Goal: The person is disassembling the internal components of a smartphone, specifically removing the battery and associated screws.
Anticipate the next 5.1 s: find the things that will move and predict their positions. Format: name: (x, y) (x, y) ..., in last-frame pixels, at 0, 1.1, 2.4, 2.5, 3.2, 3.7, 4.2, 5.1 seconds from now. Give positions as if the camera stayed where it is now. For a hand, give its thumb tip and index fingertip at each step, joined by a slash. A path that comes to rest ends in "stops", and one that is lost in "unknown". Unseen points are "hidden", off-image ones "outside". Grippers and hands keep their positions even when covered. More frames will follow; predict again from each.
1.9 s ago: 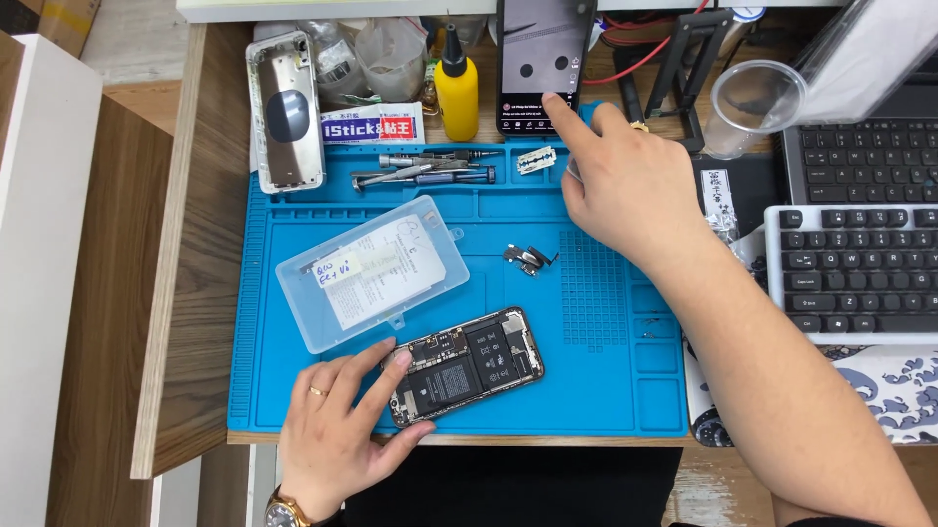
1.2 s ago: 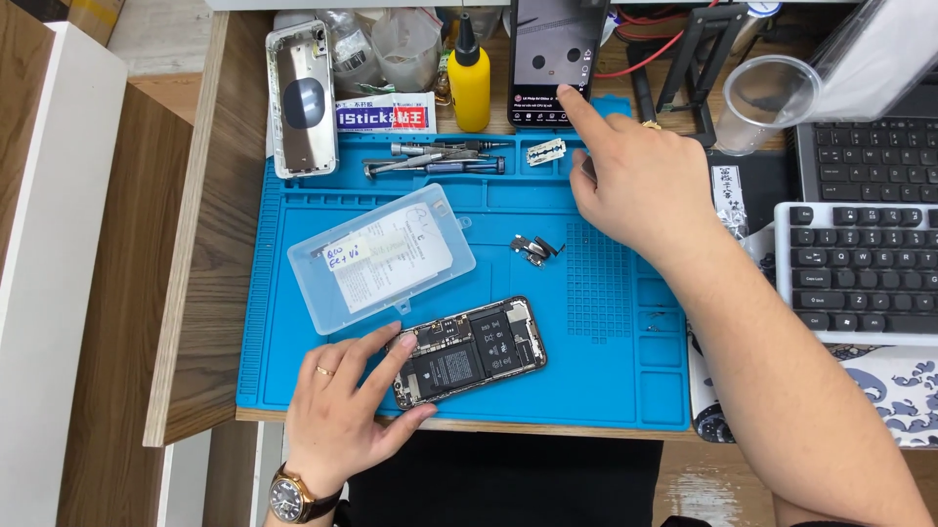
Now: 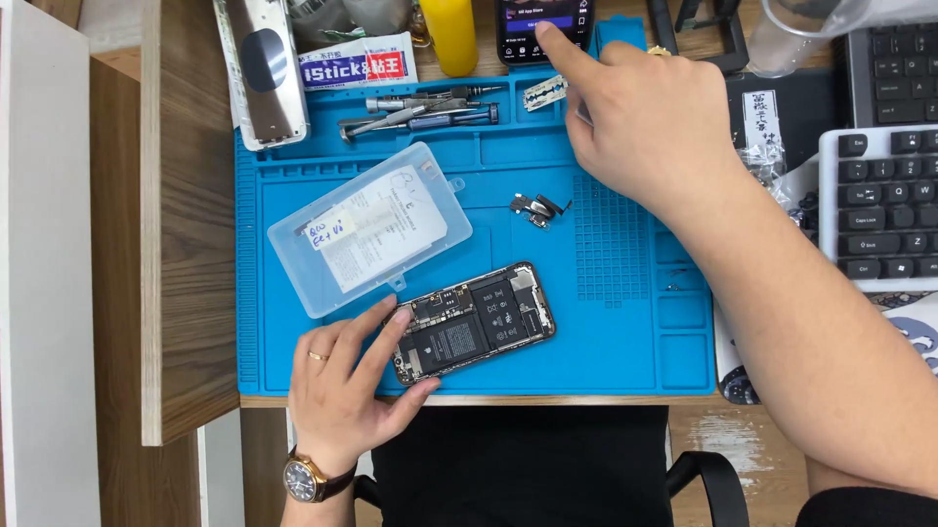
metal pry blade with light blue grip: hidden hidden (617, 8) (630, 18) hidden hidden (632, 240) (488, 356)
left hand: (441, 380)/(407, 313) (445, 374)/(410, 307) (433, 389)/(397, 320) (433, 387)/(396, 318) (445, 377)/(410, 312) (445, 377)/(379, 311) (435, 364)/(390, 306) (411, 377)/(379, 313)
right hand: (582, 89)/(552, 28) (583, 112)/(591, 27) (605, 10)/outside (615, 4)/outside (585, 62)/outside (579, 121)/(552, 24) (572, 269)/(575, 230) (500, 355)/(494, 344)

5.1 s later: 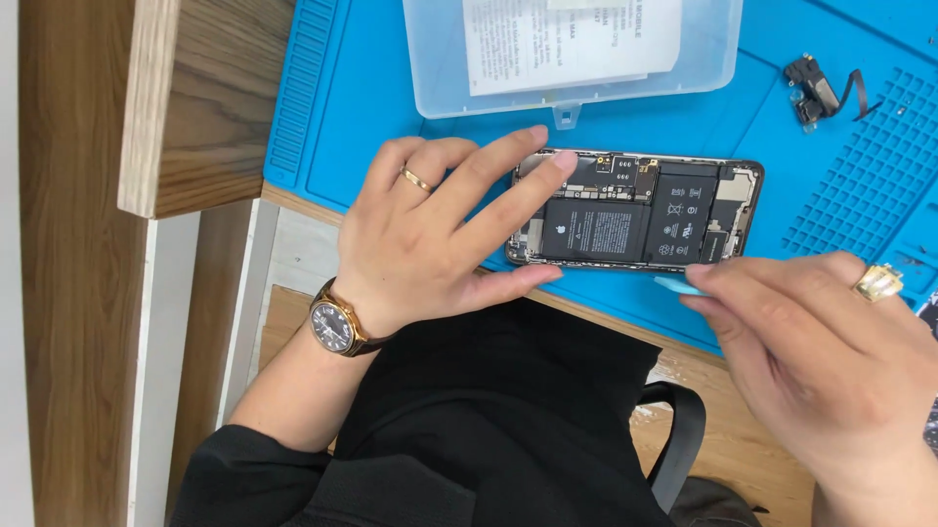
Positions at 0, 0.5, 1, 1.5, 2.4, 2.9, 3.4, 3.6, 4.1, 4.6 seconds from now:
metal pry blade with light blue grip: (676, 283) (671, 266) (667, 259) (649, 271) (634, 274) (647, 273) (655, 274) (662, 269) (641, 256) (626, 261)
left hand: (566, 272)/(564, 157) (560, 247)/(557, 147) (568, 224)/(563, 141) (562, 218)/(558, 138) (562, 221)/(561, 144) (588, 232)/(586, 147) (598, 244)/(593, 149) (597, 241)/(593, 149) (588, 228)/(584, 137) (587, 224)/(584, 140)
right hand: (695, 288)/(702, 272) (695, 287)/(694, 249) (699, 287)/(678, 237) (682, 302)/(659, 252) (636, 297)/(629, 279) (645, 310)/(651, 285) (654, 305)/(660, 283) (668, 286)/(671, 273) (654, 272)/(646, 262) (637, 283)/(627, 269)

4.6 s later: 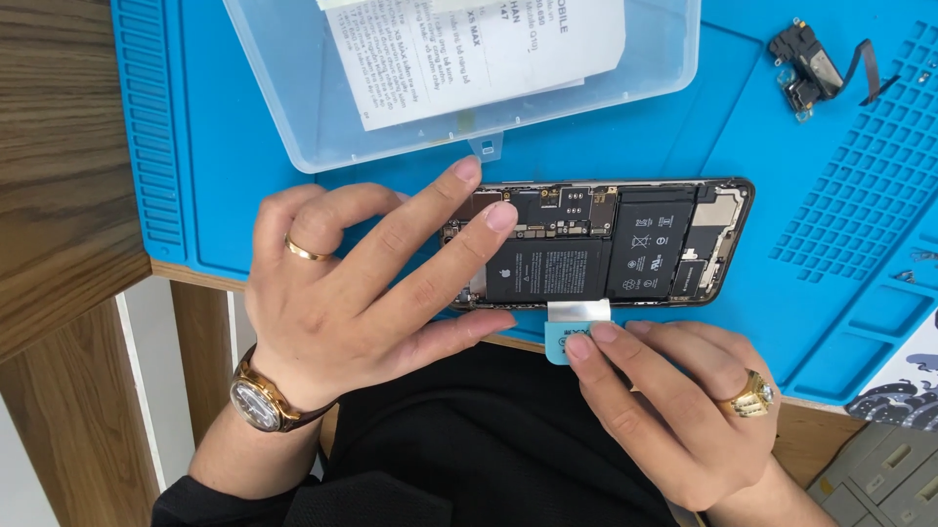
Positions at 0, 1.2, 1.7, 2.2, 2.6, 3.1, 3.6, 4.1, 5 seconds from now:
opened smartphone chassis: (595, 244) (603, 260) (612, 253) (618, 256) (623, 265) (621, 269) (623, 278) (595, 291) (616, 270)
metal pry blade with light blue grip: (576, 331) (621, 343) (616, 335) (615, 333) (620, 338) (619, 338) (629, 356) (650, 356) (664, 345)
left hand: (514, 315)/(497, 212) (526, 330)/(502, 222) (532, 324)/(512, 220) (537, 328)/(507, 220) (543, 341)/(514, 229) (542, 344)/(515, 229) (542, 350)/(507, 234) (528, 358)/(493, 238) (542, 337)/(512, 228)
right hand: (591, 357)/(577, 345) (635, 360)/(623, 353) (620, 357)/(616, 353) (602, 369)/(616, 350) (611, 367)/(622, 359) (594, 408)/(615, 357) (623, 394)/(631, 374) (672, 380)/(657, 365) (658, 390)/(665, 360)

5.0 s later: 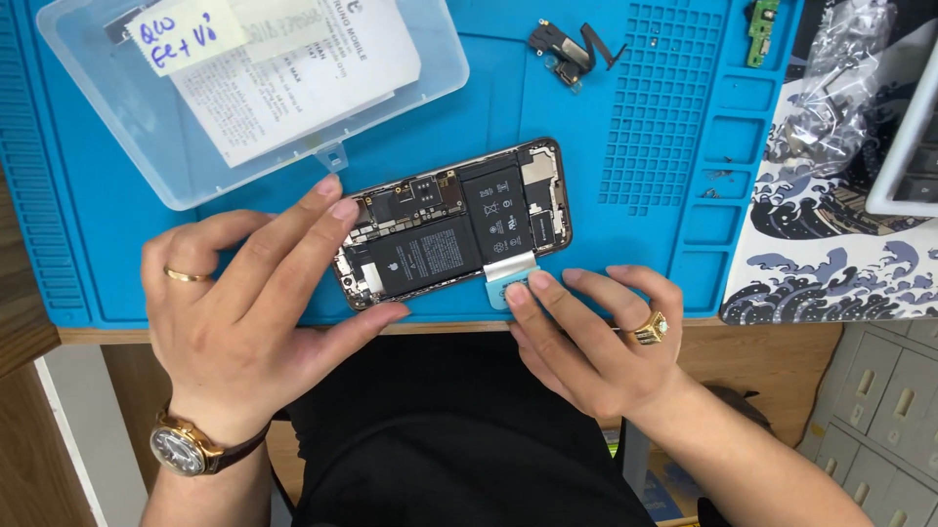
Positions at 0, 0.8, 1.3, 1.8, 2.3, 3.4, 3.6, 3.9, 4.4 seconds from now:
opened smartphone chassis: (448, 225) (449, 189) (462, 228) (464, 202) (448, 216) (434, 210) (428, 208) (426, 201) (417, 193)
metal pry blade with light blue grip: (511, 281) (513, 266) (517, 300) (517, 261) (494, 281) (498, 268) stops
left hand: (410, 297)/(346, 206) (418, 283)/(333, 194) (423, 287)/(363, 229) (421, 277)/(346, 195) (415, 292)/(338, 199) (401, 286)/(341, 201) (397, 285)/(338, 201) (392, 280)/(344, 199) (386, 274)/(337, 191)
right hand: (519, 321)/(514, 292) (514, 301)/(510, 280) (515, 344)/(519, 304) (527, 281)/(519, 271) (514, 294)/(501, 284) (522, 279)/(503, 258) (514, 295)/(499, 264) (522, 282)/(502, 260) (522, 322)/(495, 263)

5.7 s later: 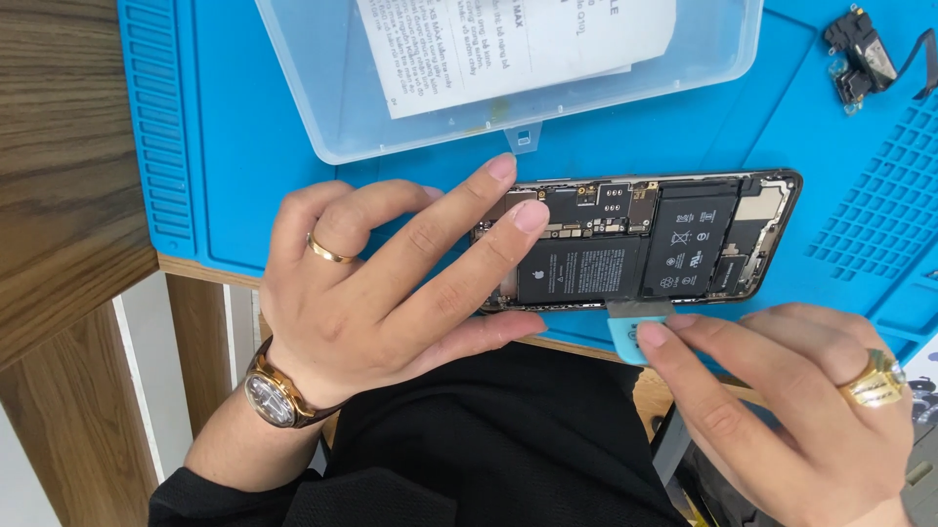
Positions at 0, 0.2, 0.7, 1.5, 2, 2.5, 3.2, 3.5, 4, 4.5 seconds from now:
opened smartphone chassis: (633, 242) (635, 239) (664, 242) (695, 274) (727, 310) (707, 291) (730, 340) (713, 340) (658, 295) (655, 283)
metal pry blade with light blue grip: (638, 329) (633, 328) (641, 326) (672, 349) (699, 377) (724, 388) (772, 434) (817, 464) (717, 383) (698, 357)
left hand: (546, 323)/(525, 214) (548, 324)/(526, 213) (575, 320)/(549, 207) (598, 356)/(586, 230) (602, 379)/(621, 261) (586, 388)/(598, 244) (598, 425)/(585, 338) (589, 417)/(588, 346) (566, 391)/(561, 303) (571, 374)/(558, 285)
right hand: (658, 369)/(644, 332) (651, 364)/(638, 340) (638, 370)/(639, 342) (660, 399)/(677, 360) (669, 421)/(714, 400) (720, 422)/(738, 408) (780, 457)/(791, 456) (824, 482)/(833, 474) (744, 396)/(732, 393) (729, 379)/(716, 369)

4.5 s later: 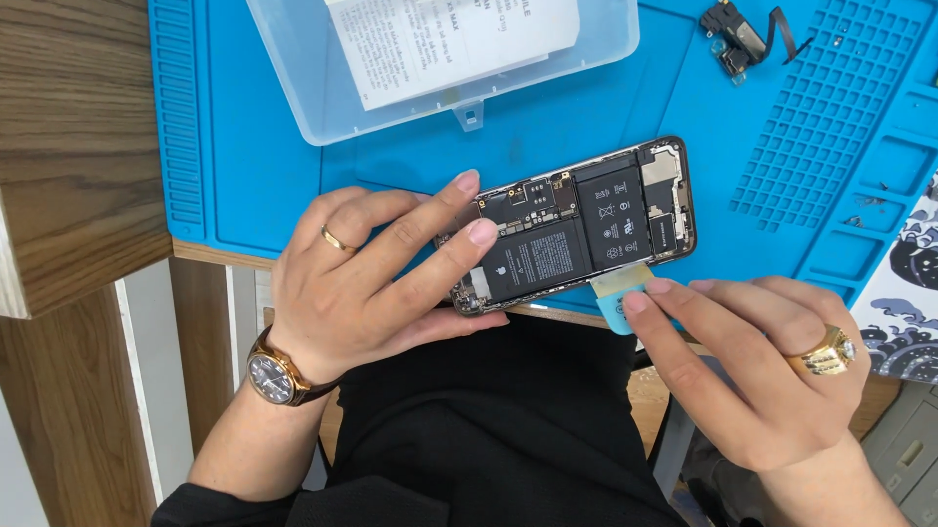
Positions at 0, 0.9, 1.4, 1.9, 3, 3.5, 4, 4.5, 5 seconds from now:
opened smartphone chassis: (567, 227) (550, 228) (541, 224) (530, 222) (582, 228) (569, 229) (567, 225) (566, 225) (556, 226)
black L-shaped phone battery: (573, 242) (573, 242) (573, 242) (566, 248) (593, 236) (582, 232) (584, 233) (587, 223) (643, 249)
metal pry blade with light blue grip: (623, 299) (608, 289) (603, 287) (585, 290) (634, 292) (594, 285) (583, 286) (582, 280) (680, 308)
left hand: (515, 318)/(483, 227) (502, 325)/(476, 233) (498, 318)/(472, 235) (489, 311)/(465, 241) (512, 347)/(463, 177) (516, 344)/(463, 186) (519, 338)/(466, 197) (515, 340)/(467, 203) (514, 328)/(455, 193)
right hand: (653, 318)/(633, 303) (622, 298)/(620, 284) (635, 288)/(614, 278) (610, 319)/(593, 275) (659, 283)/(654, 282) (619, 269)/(620, 267) (590, 282)/(593, 274) (602, 275)/(584, 267) (655, 280)/(689, 283)

